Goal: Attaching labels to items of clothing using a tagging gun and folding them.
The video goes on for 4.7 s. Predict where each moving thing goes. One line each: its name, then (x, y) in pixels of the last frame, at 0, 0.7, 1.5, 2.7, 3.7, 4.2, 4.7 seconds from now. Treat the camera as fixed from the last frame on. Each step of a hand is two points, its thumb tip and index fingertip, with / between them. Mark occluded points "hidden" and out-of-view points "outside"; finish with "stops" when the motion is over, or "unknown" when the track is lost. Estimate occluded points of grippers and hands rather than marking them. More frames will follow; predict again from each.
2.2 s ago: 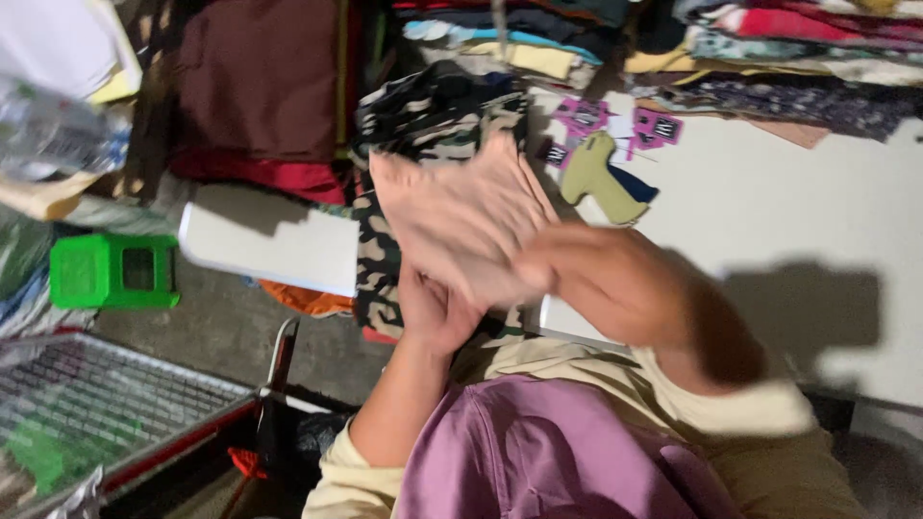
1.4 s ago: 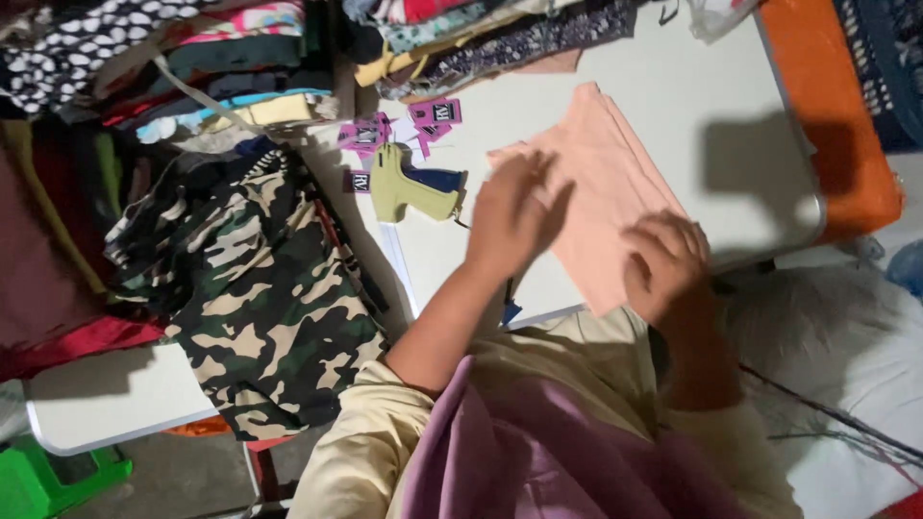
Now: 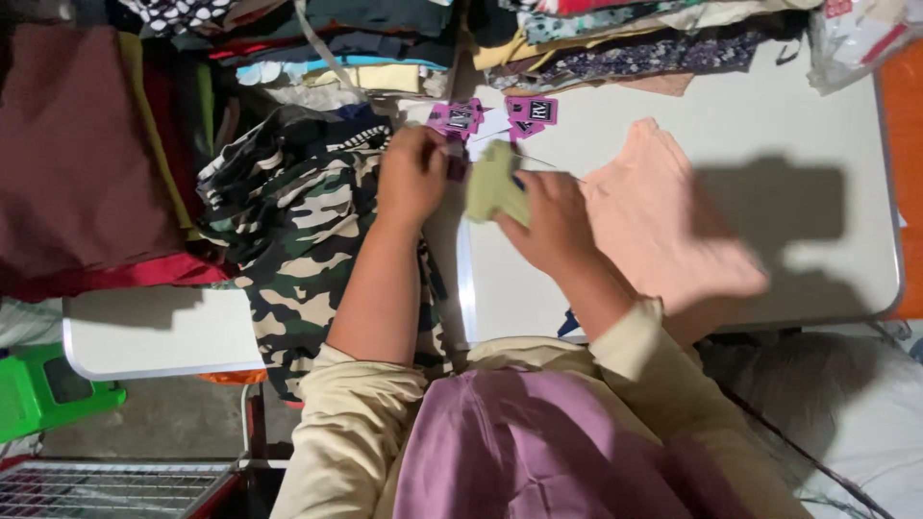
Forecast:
pale green tagging gun: (495, 185) (626, 174) (625, 175) (610, 172) (629, 231) (592, 311) (583, 318)
purple hang tag: hidden hidden (485, 182) (466, 155) (524, 213) (536, 243) (540, 255)
left hand: (440, 149)/(437, 142) (457, 179)/(444, 147) (481, 191)/(481, 180) (453, 145)/(450, 146) (525, 214)/(523, 199) (531, 240)/(527, 235) (531, 253)/(527, 250)
right hand: (501, 219)/(519, 177) (614, 200)/(599, 173) (620, 195)/(601, 170) (603, 194)/(590, 170) (608, 260)/(601, 205) (561, 322)/(566, 271) (550, 324)/(554, 292)

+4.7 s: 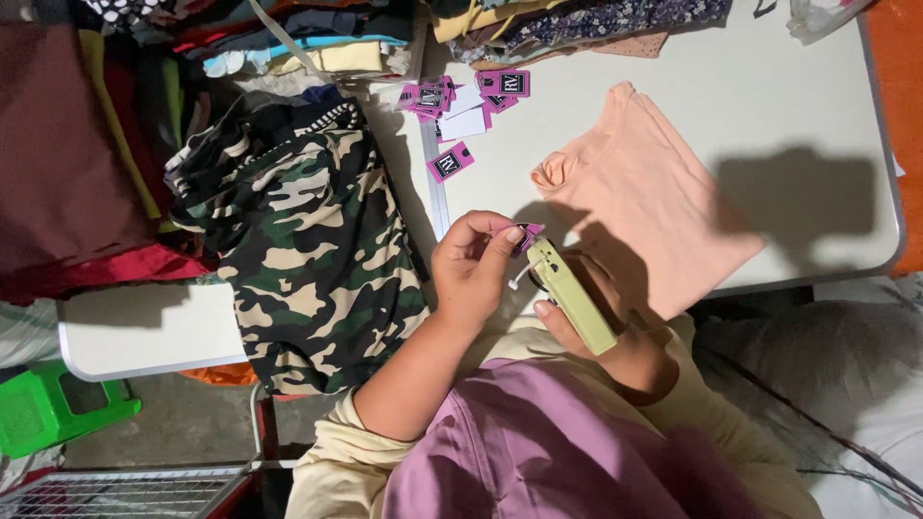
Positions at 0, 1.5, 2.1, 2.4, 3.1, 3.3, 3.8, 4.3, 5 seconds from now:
peach top: (649, 202) (663, 186) (619, 251) (602, 257) (598, 258) (597, 255) (584, 251) (565, 250) (559, 235)
pale green tagging gun: (570, 296) (739, 212) (699, 216) (665, 219) (659, 219) (656, 217) (646, 210) (632, 216) (629, 258)
purple hang tag: (525, 235) (712, 151) (664, 149) (637, 159) (630, 161) (627, 160) (615, 157) (603, 160) (584, 230)
left hand: (515, 235)/(510, 231) (622, 251)/(628, 206) (575, 214)/(570, 207) (581, 159)/(554, 159) (578, 177)/(553, 177) (580, 162)/(560, 165) (559, 165)/(541, 166) (532, 171)/(517, 163) (552, 199)/(552, 177)
right hand: (539, 305)/(540, 272) (710, 209)/(708, 189) (672, 218)/(654, 201) (644, 225)/(630, 204) (636, 226)/(626, 203) (631, 224)/(624, 203) (622, 220)/(615, 197) (610, 223)/(597, 204) (638, 268)/(600, 251)

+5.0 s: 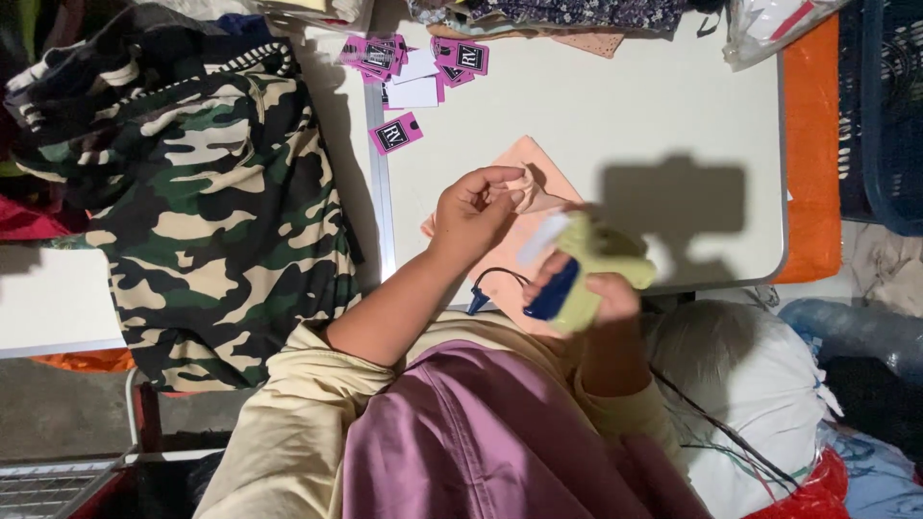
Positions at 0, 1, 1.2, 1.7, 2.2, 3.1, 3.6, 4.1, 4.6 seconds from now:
peach top: (522, 238) (537, 236) (538, 236) (539, 235) (538, 234) (539, 228) stops
pale green tagging gun: (584, 270) (569, 252) (570, 253) (573, 255) (577, 255) (583, 253) (588, 256) stops
left hand: (514, 197)/(518, 174) (525, 215)/(533, 176) (527, 216)/(534, 177) (519, 203)/(505, 184) (524, 203)/(521, 189) (534, 207)/(533, 193) (540, 208)/(547, 206) (546, 219)/(548, 214) (547, 216)/(550, 213)
right hand: (591, 280)/(557, 258) (549, 264)/(550, 221) (551, 262)/(536, 242) (554, 268)/(547, 225) (558, 265)/(563, 208) (562, 268)/(557, 209) (565, 268)/(555, 220) (564, 275)/(549, 248) (565, 271)/(554, 251)

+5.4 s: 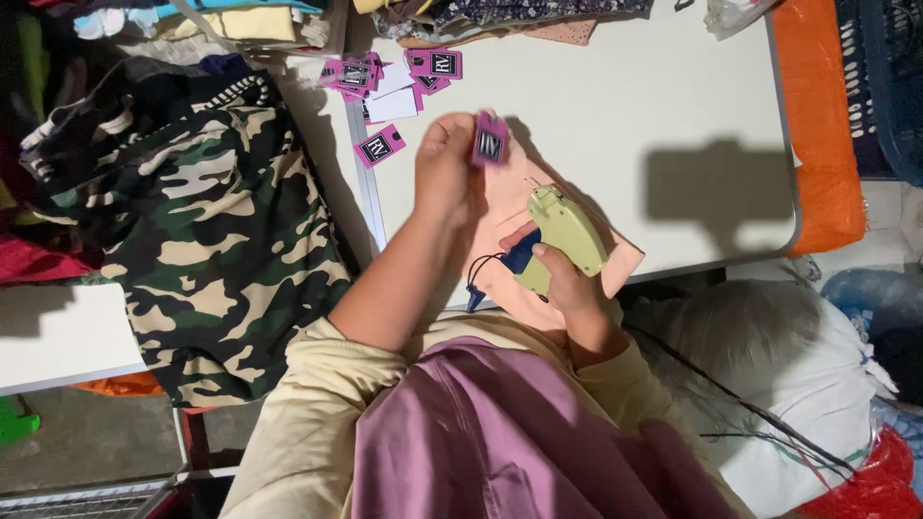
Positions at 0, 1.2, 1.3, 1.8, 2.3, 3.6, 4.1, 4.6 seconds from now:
peach top: (522, 216) (564, 225) (564, 225) (572, 253) (623, 234) (631, 137) stops
pale green tagging gun: (560, 238) (384, 139) (383, 146) (393, 149) stops
purple hang tag: (490, 140) (692, 78) stops
camouflage garment: (231, 252) (231, 252) (231, 252) (231, 252) (231, 252) (231, 252) (225, 272) (230, 241)
left hand: (465, 120)/(474, 121) (476, 336)/(481, 301) (485, 325)/(491, 293) (501, 275)/(487, 232) (472, 277)/(447, 234) (318, 388)/(308, 355) (297, 385)/(299, 365) (338, 322)/(334, 292)
right hand: (538, 247)/(530, 213) (385, 179)/(410, 128) (413, 186)/(423, 137) (550, 265)/(560, 221) (569, 256)/(585, 213) (371, 309)/(361, 304) (363, 340)/(353, 332) (380, 310)/(350, 271)

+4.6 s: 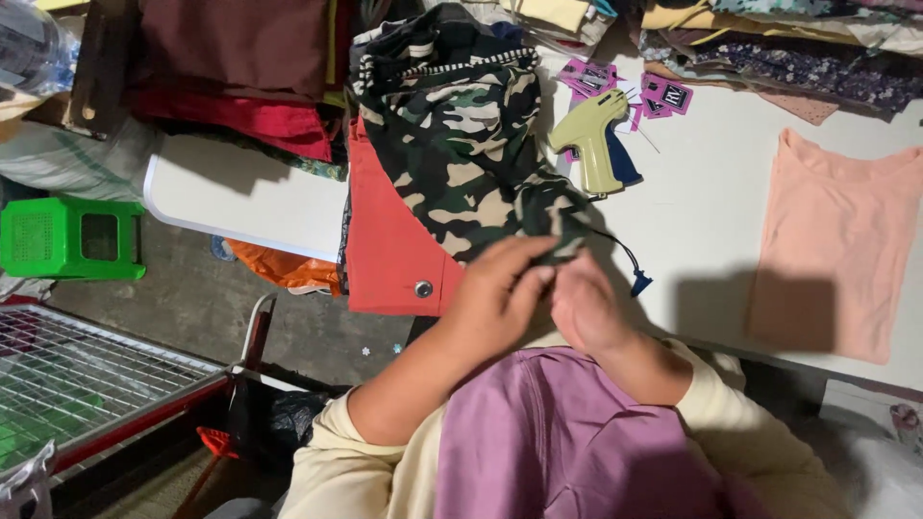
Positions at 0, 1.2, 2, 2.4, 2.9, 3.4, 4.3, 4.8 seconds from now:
pale green tagging gun: (594, 140) (594, 140) (594, 140) (590, 135) (692, 175) (708, 212) stops
purple hang tag: hidden hidden (607, 149) (607, 149) (607, 149) (611, 159) (618, 157) (616, 169)
camouflage garment: (476, 166) (724, 293) (823, 273) (830, 257) stops
left hand: (534, 270)/(545, 242) (582, 160)/(676, 172) (635, 266)/(661, 215) (574, 106)/(571, 100) (570, 131)/(566, 122) (579, 172)/(597, 151) (598, 178)/(595, 138) (577, 196)/(612, 158)
right hand: (562, 278)/(543, 235) (750, 398)/(752, 372) (802, 320)/(843, 296) (573, 189)/(621, 138) (694, 212)/(670, 177) (731, 246)/(686, 204) (728, 238)/(679, 202) (733, 237)/(680, 199)

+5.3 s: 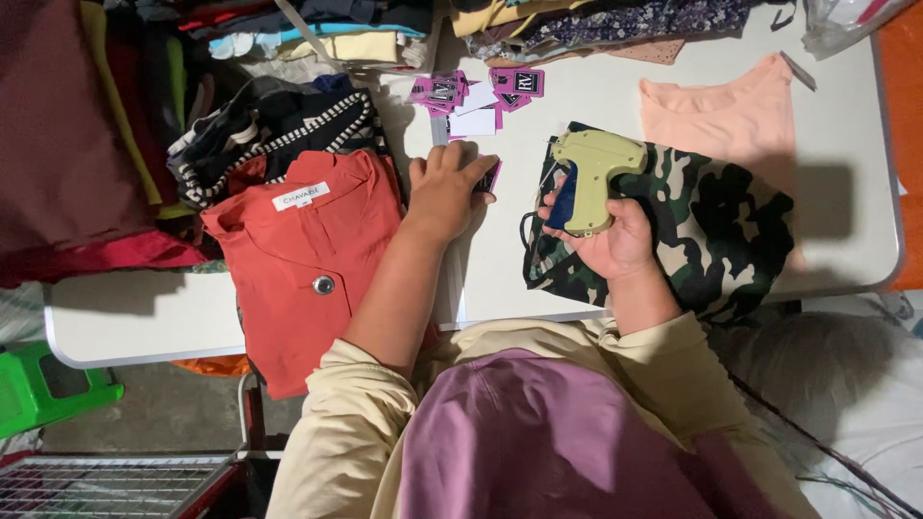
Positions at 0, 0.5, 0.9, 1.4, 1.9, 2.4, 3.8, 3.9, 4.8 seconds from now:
pale green tagging gun: (593, 176) (589, 174) (585, 175) (600, 185) (590, 268) (555, 297) (573, 280) (594, 265) (637, 220)
purple hang tag: (489, 176) (489, 176) (481, 158) (498, 208) (496, 234) (507, 243) (527, 240) (544, 216) (614, 170)
left hand: (489, 201)/(495, 160) (497, 193)/(499, 164) (485, 178)/(477, 129) (493, 201)/(496, 199) (494, 229)/(486, 217) (499, 237)/(495, 234) (519, 244)/(517, 239) (529, 231)/(517, 216) (528, 163)/(538, 151)
right hand: (614, 202)/(562, 178) (610, 198)/(560, 177) (606, 198)/(556, 176) (589, 228)/(567, 176) (548, 288)/(556, 227) (524, 302)/(525, 267) (542, 294)/(541, 257) (560, 280)/(558, 232) (606, 226)/(606, 206)

